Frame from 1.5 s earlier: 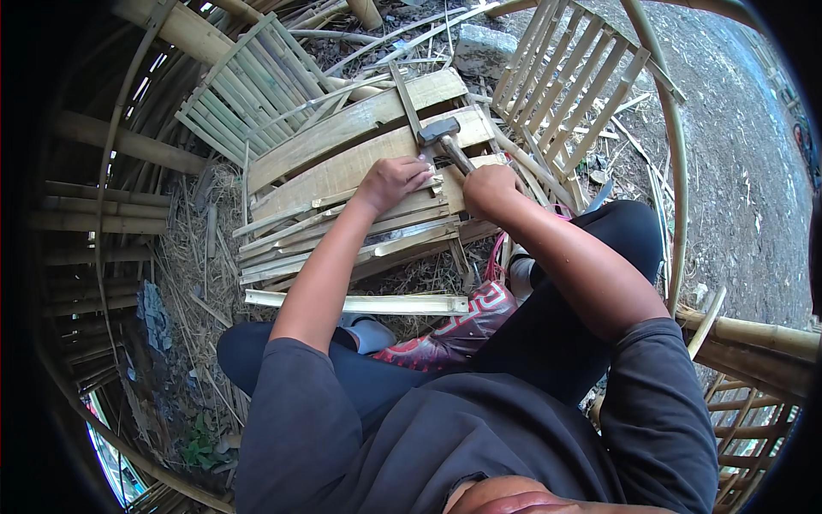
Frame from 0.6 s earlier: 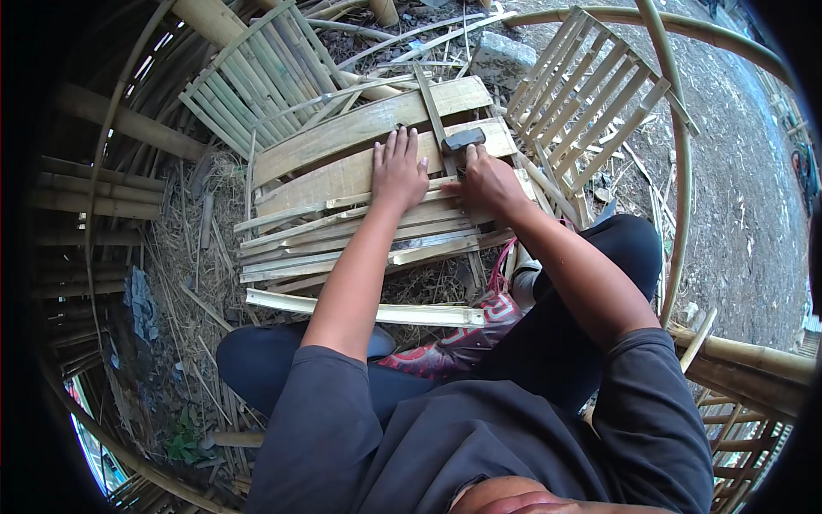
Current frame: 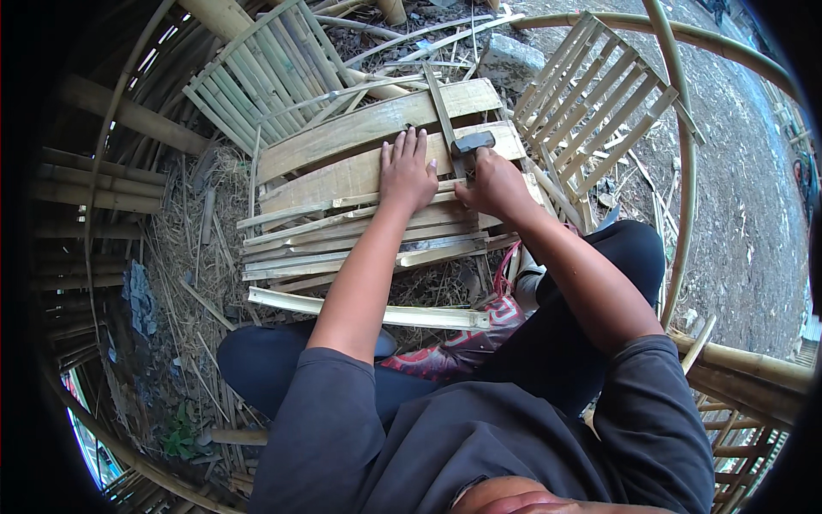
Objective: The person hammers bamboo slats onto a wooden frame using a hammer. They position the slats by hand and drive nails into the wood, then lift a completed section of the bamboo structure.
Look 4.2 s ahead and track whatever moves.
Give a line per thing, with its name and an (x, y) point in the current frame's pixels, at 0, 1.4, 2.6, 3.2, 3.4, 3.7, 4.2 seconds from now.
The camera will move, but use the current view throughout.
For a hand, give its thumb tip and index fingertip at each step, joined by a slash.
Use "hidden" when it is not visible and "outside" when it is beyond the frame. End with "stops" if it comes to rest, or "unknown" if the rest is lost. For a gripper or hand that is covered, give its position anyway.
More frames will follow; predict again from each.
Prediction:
hammer with wooden handle: (478, 148) (476, 170) (473, 172) (504, 176) (522, 213) (468, 218) (513, 149)
right hand: (457, 187)/(487, 158) (472, 189)/(481, 185) (472, 190)/(485, 175) (492, 174)/(504, 199) (513, 193)/(514, 215) (457, 197)/(462, 222) (546, 131)/(551, 134)

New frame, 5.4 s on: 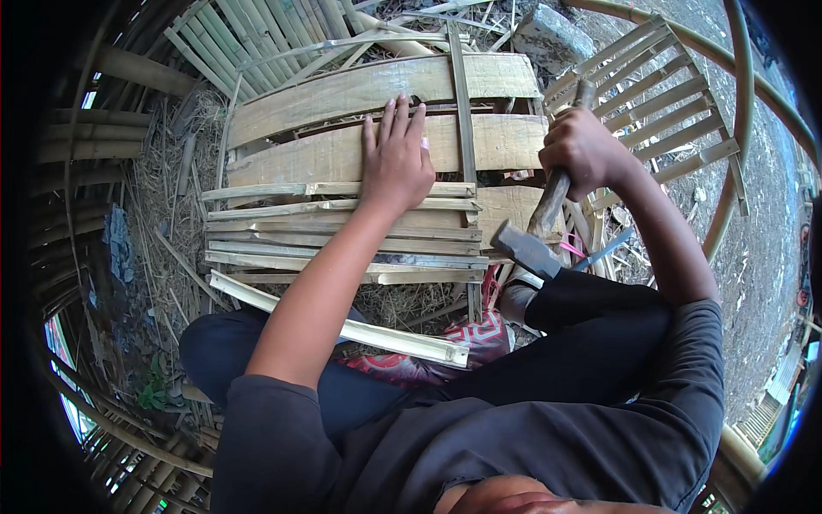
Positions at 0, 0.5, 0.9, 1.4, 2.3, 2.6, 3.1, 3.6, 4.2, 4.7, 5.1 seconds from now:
hammer with wooden handle: (551, 199) (536, 203) (536, 205) (536, 198) (525, 179) (531, 191) (526, 167) (548, 200) (508, 198) (504, 212) (508, 205)
right hand: (565, 167)/(561, 163) (557, 181)/(557, 173) (558, 174)/(556, 168) (556, 171)/(558, 162) (558, 164)/(559, 156) (555, 167)/(558, 158) (561, 156)/(562, 148) (527, 224)/(541, 246) (495, 207)/(510, 248) (501, 210)/(513, 240) (498, 218)/(511, 257)

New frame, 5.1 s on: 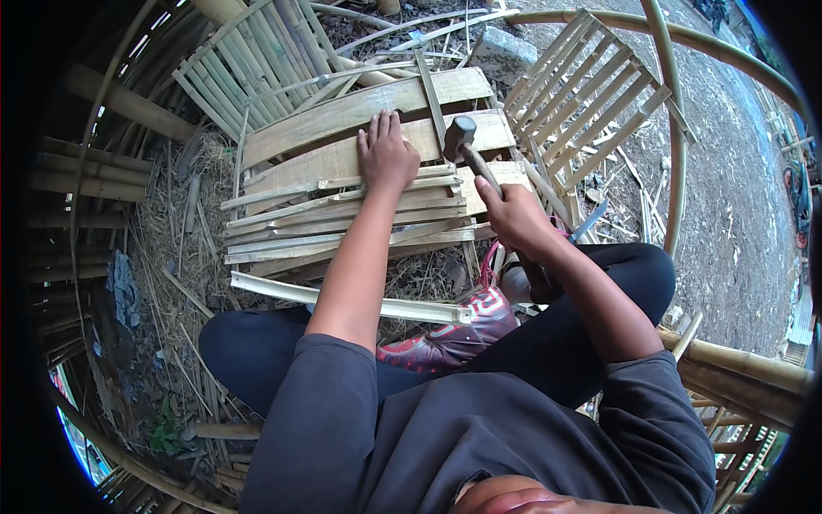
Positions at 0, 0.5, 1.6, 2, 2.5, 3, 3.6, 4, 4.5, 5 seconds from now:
hammer with wooden handle: (483, 173) (492, 171) (477, 179) (486, 186) (500, 174) (505, 198) (508, 177) (503, 158) (505, 170) (507, 181)
right hand: (477, 184)/(495, 217) (489, 172)/(499, 206) (480, 183)/(499, 217) (488, 193)/(498, 226) (496, 192)/(523, 199) (519, 176)/(529, 165) (521, 146)/(521, 145) (534, 145)/(534, 142) (522, 147)/(521, 143) (520, 150)/(521, 149)

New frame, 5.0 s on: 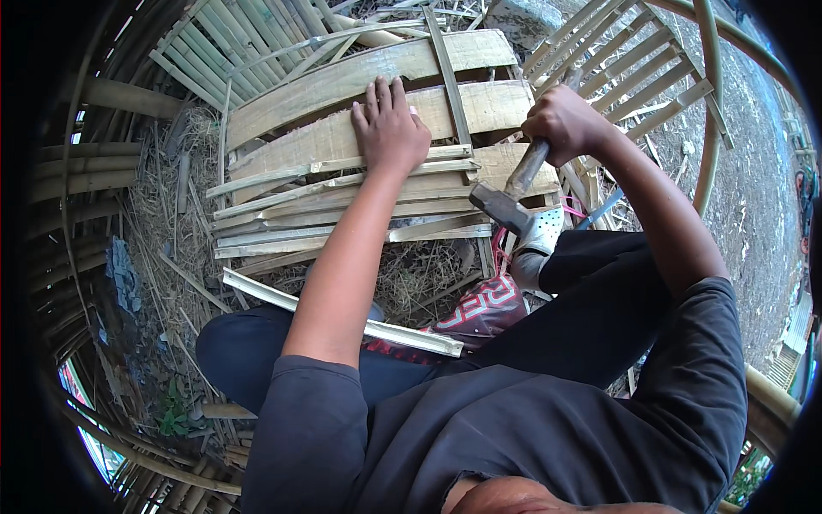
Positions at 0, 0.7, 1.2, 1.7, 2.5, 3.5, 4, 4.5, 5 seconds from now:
hammer with wooden handle: (529, 166) (523, 161) (524, 159) (528, 156) (526, 143) (515, 135) (513, 121) (516, 150) (508, 159)
right hand: (545, 131)/(548, 131) (549, 135)/(547, 135) (550, 133)/(549, 131) (549, 135)/(551, 134) (548, 127)/(551, 122) (547, 125)/(550, 124) (543, 128)/(551, 128) (522, 171)/(548, 173) (516, 178)/(540, 179)

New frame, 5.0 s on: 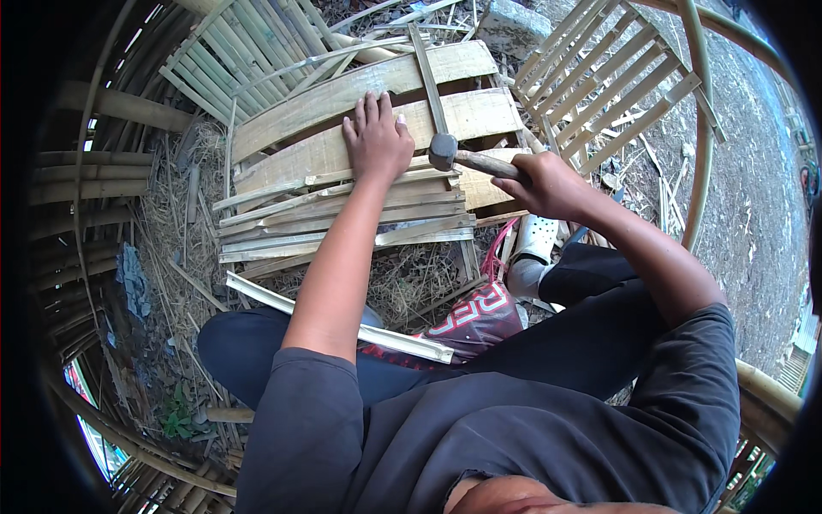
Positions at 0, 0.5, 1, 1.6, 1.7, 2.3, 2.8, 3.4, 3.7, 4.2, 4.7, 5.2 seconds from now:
hammer with wooden handle: (491, 166) (489, 158) (475, 162) (485, 153) (520, 122) (485, 167) (518, 143) (511, 126) (497, 146) (470, 136) stops
pale split bamboo slat: (360, 332) (360, 332) (360, 332) (360, 332) (360, 332) (360, 332) (360, 332) (360, 332) (360, 332) (338, 319) (340, 300) (342, 269)
right hand: (498, 183)/(524, 184) (502, 175)/(525, 178) (492, 178)/(516, 179) (503, 171)/(527, 180) (526, 150)/(534, 161) (499, 180)/(527, 193) (511, 171)/(525, 179) (512, 135)/(531, 141) (512, 157)/(518, 154) (482, 242)/(523, 249) (474, 248)/(484, 258) (475, 215)/(484, 222)

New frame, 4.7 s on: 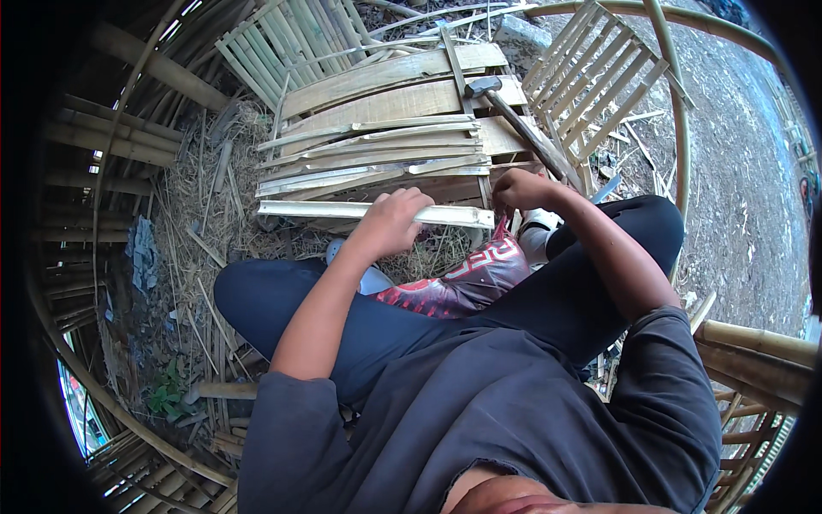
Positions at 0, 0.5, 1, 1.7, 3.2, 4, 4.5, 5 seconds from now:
pale split bamboo slat: (372, 212) (378, 186) (373, 180) (363, 178) (376, 142) (380, 141) (376, 139) (372, 137)
partly built bamboo slat panel: (370, 157) (365, 147) (361, 141) (354, 149) (369, 140) (368, 136) (366, 134) (360, 137)
left hand: (417, 226)/(427, 205) (423, 189)/(430, 170) (420, 188)/(423, 170) (414, 191)/(422, 171) (422, 162)/(428, 143) (417, 156)/(421, 138) (413, 148)/(416, 129) (410, 142)/(410, 123)
right hand: (487, 195)/(495, 208) (488, 165)/(494, 175) (466, 109)/(469, 104) (458, 109)/(472, 106) (501, 164)/(509, 165) (499, 145)/(507, 146) (490, 135)/(491, 134) (469, 138)/(473, 125)

